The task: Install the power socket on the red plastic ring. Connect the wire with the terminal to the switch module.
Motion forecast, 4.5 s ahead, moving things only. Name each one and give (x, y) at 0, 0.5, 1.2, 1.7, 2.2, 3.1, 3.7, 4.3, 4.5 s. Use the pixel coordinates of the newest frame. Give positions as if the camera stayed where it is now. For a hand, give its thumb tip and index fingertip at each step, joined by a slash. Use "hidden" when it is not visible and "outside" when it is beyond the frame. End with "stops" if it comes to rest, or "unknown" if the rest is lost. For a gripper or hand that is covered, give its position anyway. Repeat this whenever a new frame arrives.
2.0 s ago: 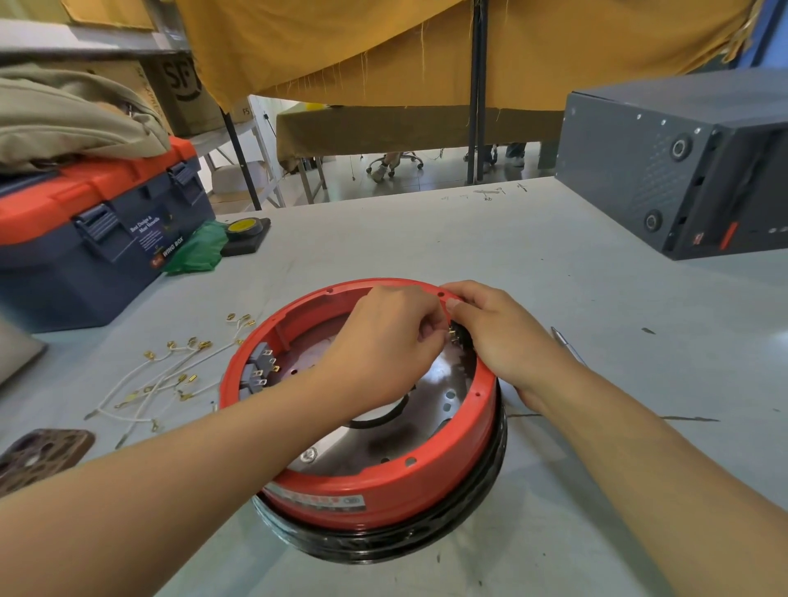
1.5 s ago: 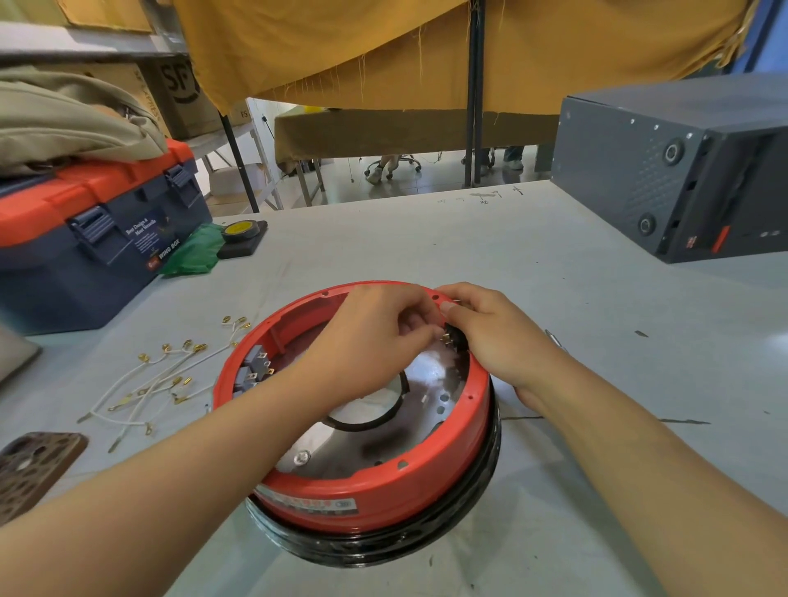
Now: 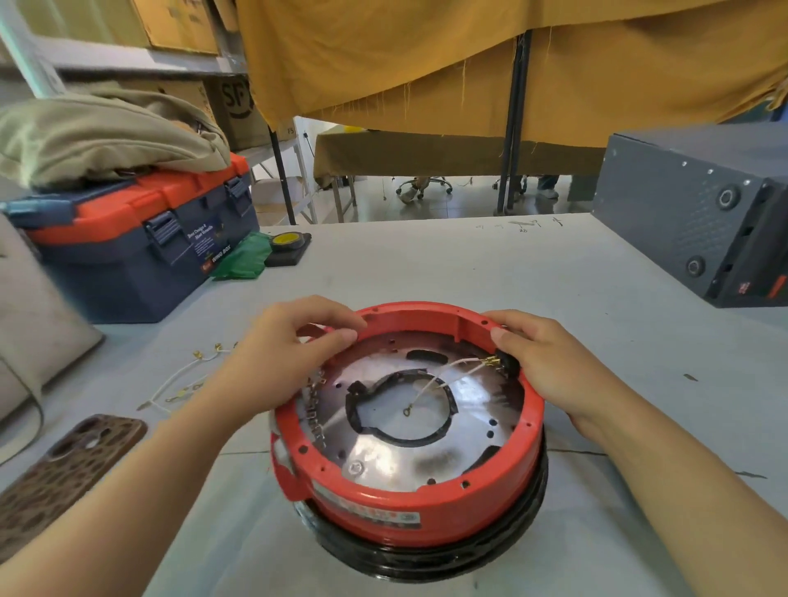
long white wire harness with several brass terminals: (191, 367) (191, 367) (219, 364) (181, 348) (153, 324) (281, 296) (406, 320) (418, 315) (416, 315)
short white wire with brass terminals: hidden hidden hidden hidden (170, 309) (267, 288) (374, 311) (357, 377) (351, 385)
left hand: (358, 328)/(375, 326) (230, 368)/(246, 357) (236, 356)/(250, 354) (233, 328)/(237, 315) (214, 283)/(220, 265) (312, 243)/(305, 226) (368, 282)/(353, 271) (377, 300)/(351, 290) (373, 301)/(347, 290)
right hand: (491, 327)/(463, 318) (490, 330)/(462, 327) (489, 331)/(461, 327) (490, 330)/(461, 327) (492, 330)/(464, 327) (490, 311)/(476, 296) (470, 327)/(468, 316) (472, 322)/(459, 314) (476, 320)/(464, 313)

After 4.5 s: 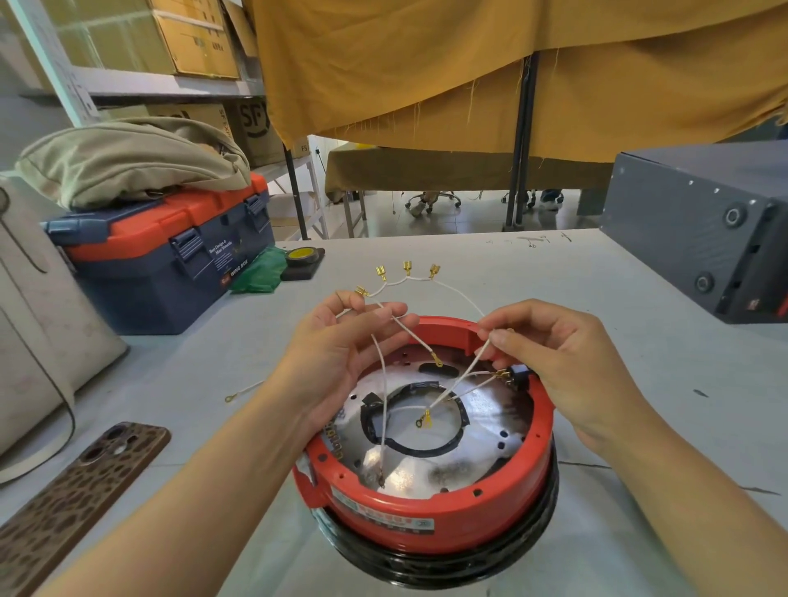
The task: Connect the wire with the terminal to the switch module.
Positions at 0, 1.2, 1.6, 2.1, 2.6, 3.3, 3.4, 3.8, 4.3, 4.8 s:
long white wire harness with several brass terminals: (437, 332) (436, 342) (441, 337) (433, 328) (438, 332) (435, 347) (434, 349) (414, 327) (406, 350) (410, 391)
short white wire with brass terminals: (384, 394) (253, 416) (258, 383) stops
left hand: (391, 316)/(366, 306) (280, 344)/(283, 341) (312, 318)/(319, 310) (394, 309)/(414, 307) (394, 320)/(415, 312) (410, 290)/(426, 264) (411, 293)/(425, 272) (406, 268)/(407, 259) (371, 296)/(369, 297) (369, 340)/(373, 337)
right hand: (488, 335)/(477, 328) (485, 340)/(473, 334) (484, 338)/(473, 335) (487, 333)/(479, 327) (493, 329)/(481, 321) (485, 342)/(471, 338) (484, 343)/(469, 338) (473, 348)/(450, 337) (484, 344)/(470, 334) (505, 339)/(482, 324)

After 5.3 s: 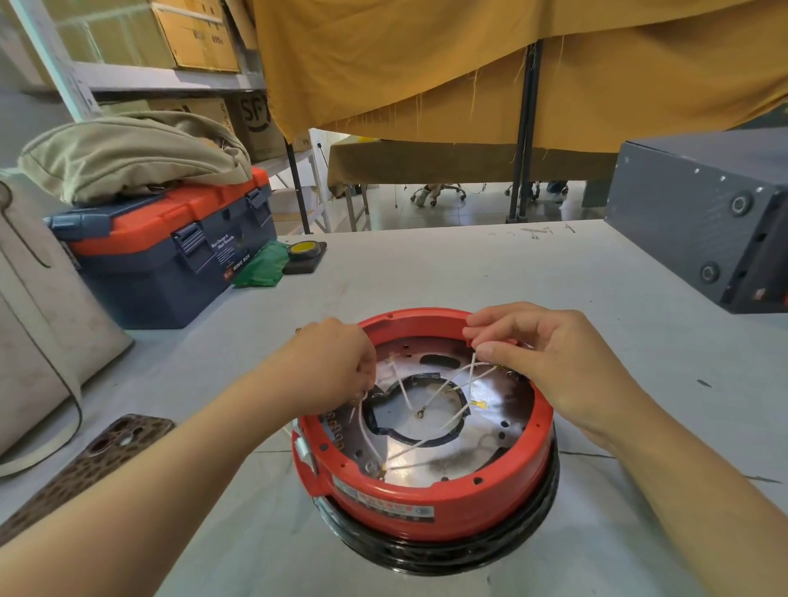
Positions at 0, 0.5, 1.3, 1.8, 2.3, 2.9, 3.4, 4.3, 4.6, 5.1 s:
long white wire harness with several brass terminals: (412, 425) (425, 433) (432, 435) (447, 438) (449, 439) (449, 440) (452, 441) (457, 439) (456, 441) (453, 446)
left hand: (369, 371)/(375, 379) (472, 366)/(478, 349) (486, 372)/(493, 376) (495, 372)/(492, 376) (496, 371)/(496, 377) (494, 370)/(496, 378) (496, 369)/(497, 377) (499, 364)/(501, 372) (498, 369)/(498, 376) (491, 355)/(488, 361)
right hand: (475, 350)/(470, 347) (468, 356)/(461, 344) (505, 339)/(481, 324) (507, 338)/(486, 321) (507, 338)/(486, 322) (505, 337)/(485, 321) (506, 338)/(487, 321) (517, 345)/(484, 323) (515, 338)/(487, 318) (511, 336)/(488, 307)

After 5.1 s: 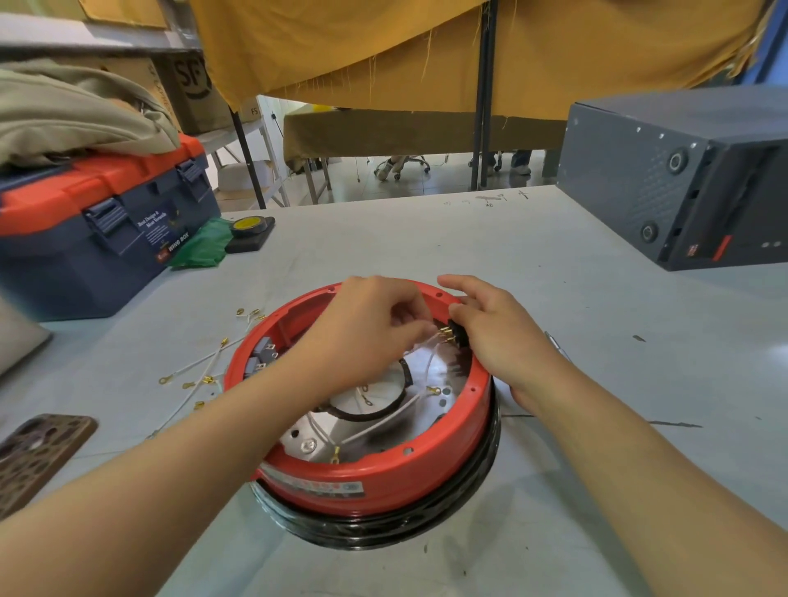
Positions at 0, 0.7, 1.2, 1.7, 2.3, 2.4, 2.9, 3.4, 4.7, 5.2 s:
red plastic ring on black cooker base: (363, 407) (366, 404) (380, 426) (406, 425) (394, 428) (405, 427) (399, 426) (398, 429) (391, 441) (390, 442)
long white wire harness with several brass terminals: (379, 420) (337, 415) (337, 415) (337, 415) (337, 415) (337, 415) (337, 415) (423, 388) (407, 374) (415, 372)
left hand: (432, 323)/(428, 329) (282, 339)/(285, 306) (341, 316)/(373, 277) (339, 311)/(342, 287) (355, 324)/(367, 304) (359, 330)/(368, 309) (390, 325)/(403, 299) (434, 353)/(431, 349) (421, 346)/(412, 357) (411, 351)/(412, 349)
right hand: (454, 303)/(431, 275) (453, 297)/(434, 268) (396, 321)/(391, 273) (443, 287)/(433, 293) (448, 311)/(442, 293) (427, 306)/(424, 281) (417, 304)/(443, 299) (411, 302)/(402, 294) stops

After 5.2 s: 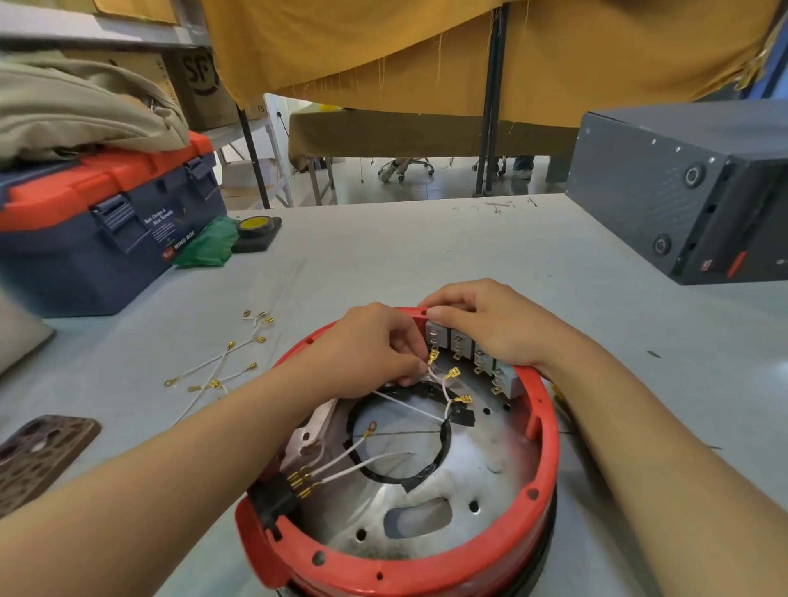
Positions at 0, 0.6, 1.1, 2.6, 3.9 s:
left hand: (423, 362)/(424, 360) (425, 354)/(423, 360) (423, 350)/(418, 364) (424, 345)/(419, 356) (444, 374)/(448, 362)
right hand: (424, 310)/(411, 308) (424, 307)/(411, 311) (426, 306)/(412, 310) (425, 307)/(421, 305) (429, 302)/(437, 309)

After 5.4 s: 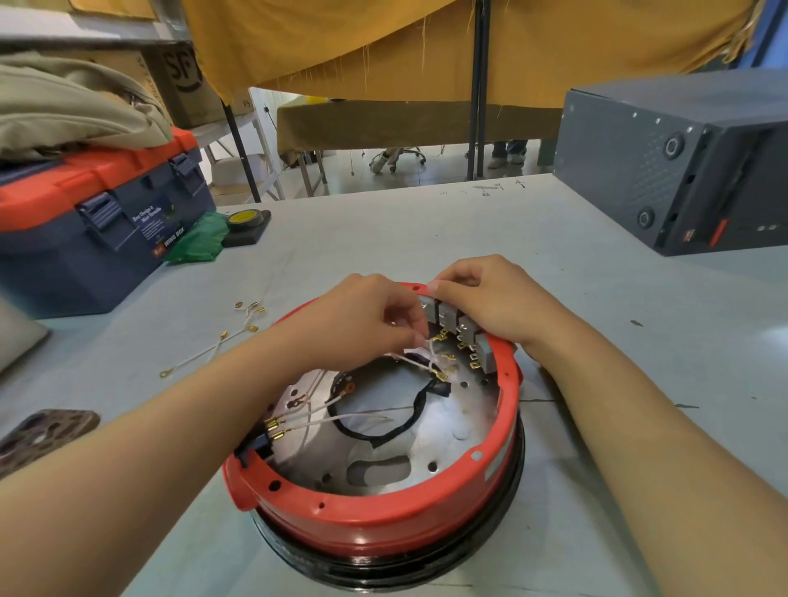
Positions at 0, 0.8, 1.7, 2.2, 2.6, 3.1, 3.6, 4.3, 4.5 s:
long white wire harness with several brass terminals: (425, 356) (431, 369) (437, 368) (440, 368) (445, 364) (435, 368) (438, 365) (429, 351) (429, 351)
left hand: (425, 338)/(429, 338) (437, 337)/(429, 342) (434, 330)/(427, 343) (436, 331)/(427, 345) (441, 328)/(435, 342) (434, 334)/(429, 347) (436, 333)/(430, 346) (406, 328)/(407, 333) (413, 329)/(415, 332)

